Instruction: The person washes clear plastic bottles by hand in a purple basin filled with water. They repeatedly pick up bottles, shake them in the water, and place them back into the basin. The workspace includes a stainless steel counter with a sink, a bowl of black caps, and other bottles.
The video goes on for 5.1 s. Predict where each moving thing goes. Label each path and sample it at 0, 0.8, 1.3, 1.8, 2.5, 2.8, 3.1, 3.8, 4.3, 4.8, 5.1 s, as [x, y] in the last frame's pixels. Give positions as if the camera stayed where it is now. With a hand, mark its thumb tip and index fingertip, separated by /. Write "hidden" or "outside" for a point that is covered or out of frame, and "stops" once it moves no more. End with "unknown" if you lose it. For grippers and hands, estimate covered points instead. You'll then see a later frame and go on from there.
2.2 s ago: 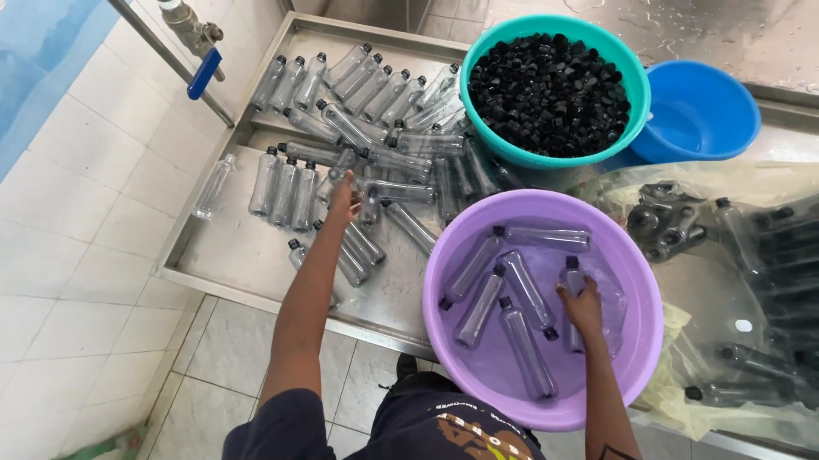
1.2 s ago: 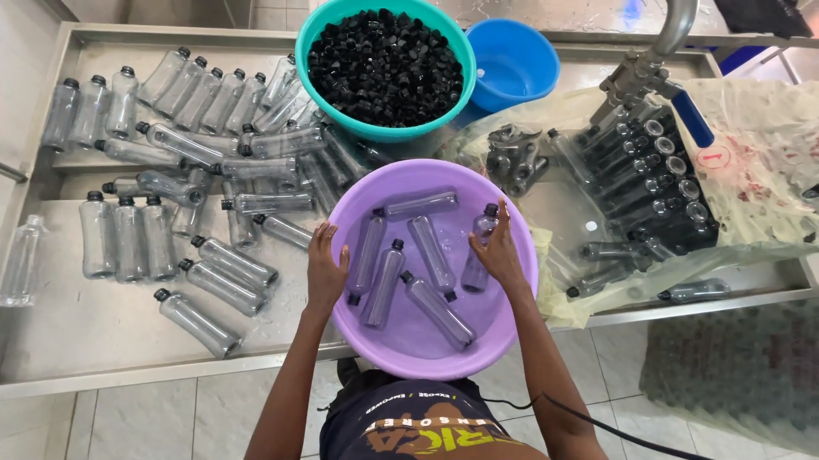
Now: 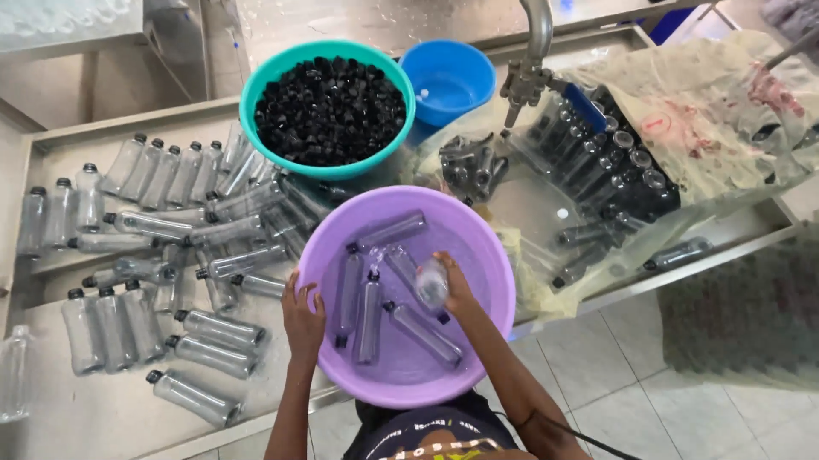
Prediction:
clear plastic bottle with black cap: [433, 285] [438, 290] [439, 285] [415, 272] [413, 256] [427, 258] [429, 283] [407, 275] [393, 291] [397, 267] [387, 259]
left hand: [320, 297]/[317, 288] [319, 303]/[317, 294] [452, 328]/[434, 284] [421, 252]/[410, 234] [404, 231]/[409, 233] [423, 241]/[421, 229] [435, 250]/[425, 238] [390, 226]/[381, 224] [369, 248]/[374, 255] [386, 247]/[392, 247] [358, 239]/[383, 238]
right hand: [428, 278]/[428, 260] [438, 262]/[427, 264] [449, 251]/[441, 261] [455, 271]/[448, 272] [404, 258]/[409, 239] [411, 253]/[416, 232] [414, 249]/[418, 226] [425, 259]/[396, 288] [452, 276]/[446, 277] [395, 254]/[389, 245] [398, 281]/[418, 261]

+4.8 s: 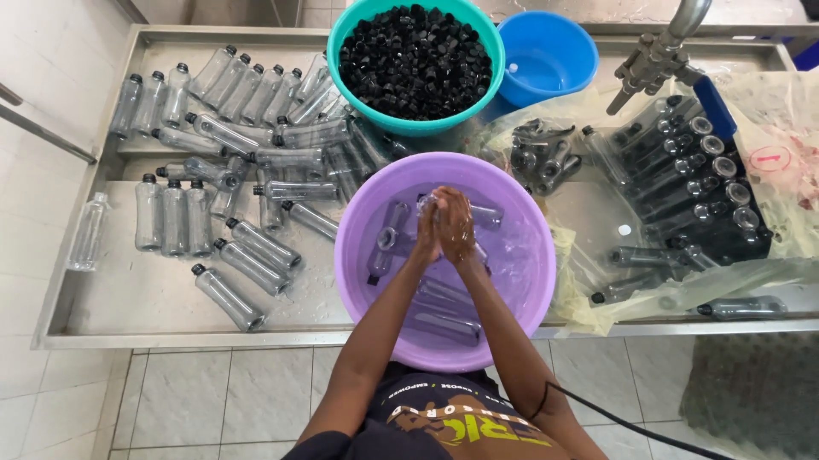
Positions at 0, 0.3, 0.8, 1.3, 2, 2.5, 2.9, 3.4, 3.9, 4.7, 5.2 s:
clear plastic bottle with black cap: [442, 220] [434, 210] [456, 228] [446, 234] [446, 217] [448, 238] [449, 222] [447, 227] [404, 168] [293, 192] [311, 191]
clear plastic bottle with black cap: [422, 259] [422, 259] [422, 259] [422, 259] [422, 259] [422, 259] [422, 259] [422, 259] [422, 259] [422, 259] [435, 218]
left hand: [435, 197]/[441, 199] [411, 183]/[435, 188] [475, 226]/[453, 211] [455, 216]/[427, 214] [440, 193]/[451, 208] [462, 224]/[457, 222] [475, 235]/[459, 228] [459, 207]/[472, 211] [445, 187]/[430, 163] [315, 194]/[300, 158] [412, 235]/[424, 208]
right hand: [443, 206]/[439, 197] [440, 233]/[464, 219] [476, 228]/[464, 243] [495, 244]/[486, 237] [458, 243]/[469, 217] [500, 234]/[487, 240] [485, 242]/[473, 243] [465, 195]/[449, 197] [482, 247]/[485, 243] [458, 272]/[473, 253] [460, 247]/[463, 233]

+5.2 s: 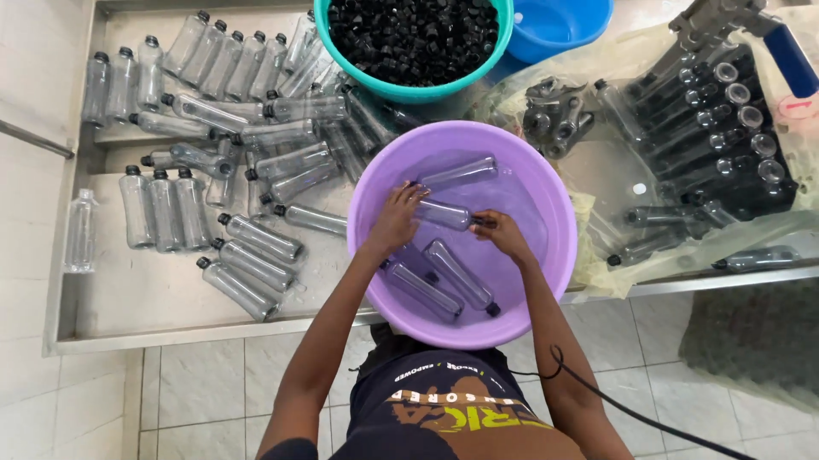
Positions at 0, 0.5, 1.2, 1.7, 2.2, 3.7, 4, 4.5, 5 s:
clear plastic bottle with black cap: [447, 215] [510, 226] [517, 249] [537, 271] [538, 272] [440, 163] [454, 200] [477, 200] [475, 222]
left hand: [417, 222]/[428, 193] [505, 245]/[492, 221] [389, 231]/[395, 225] [386, 233]/[392, 228] [385, 229]/[390, 224] [447, 161]/[435, 153] [445, 178]/[451, 175] [486, 189]/[475, 179] [471, 175]/[467, 184]
right hand: [468, 231]/[470, 215] [489, 211]/[536, 173] [523, 207]/[502, 210] [529, 207]/[500, 210] [529, 216]/[502, 219] [514, 217]/[505, 214] [505, 190]/[495, 180] [526, 196]/[518, 193] [503, 163]/[492, 160]

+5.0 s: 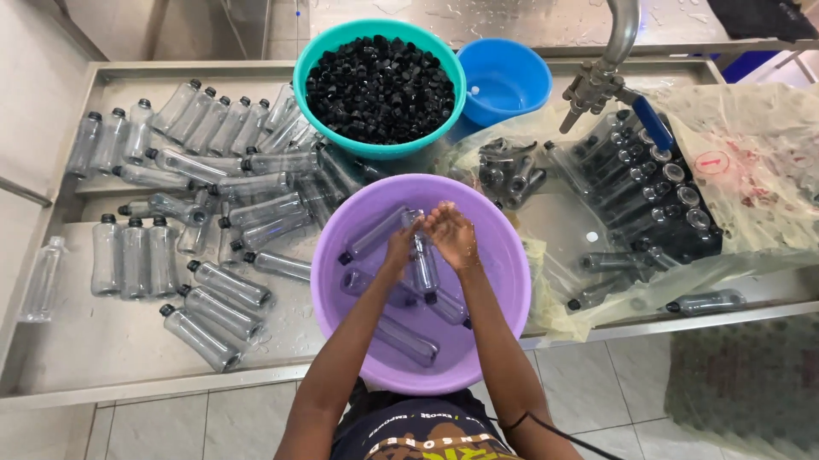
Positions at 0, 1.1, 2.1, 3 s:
clear plastic bottle with black cap: [421, 256] [409, 275] [433, 247] [410, 291]
left hand: [422, 215]/[422, 225] [402, 223]/[411, 238] [402, 206]/[428, 205] [431, 257]/[422, 260]
right hand: [450, 205]/[440, 202] [469, 251]/[461, 245] [461, 236]/[444, 263] [442, 252]/[435, 253]

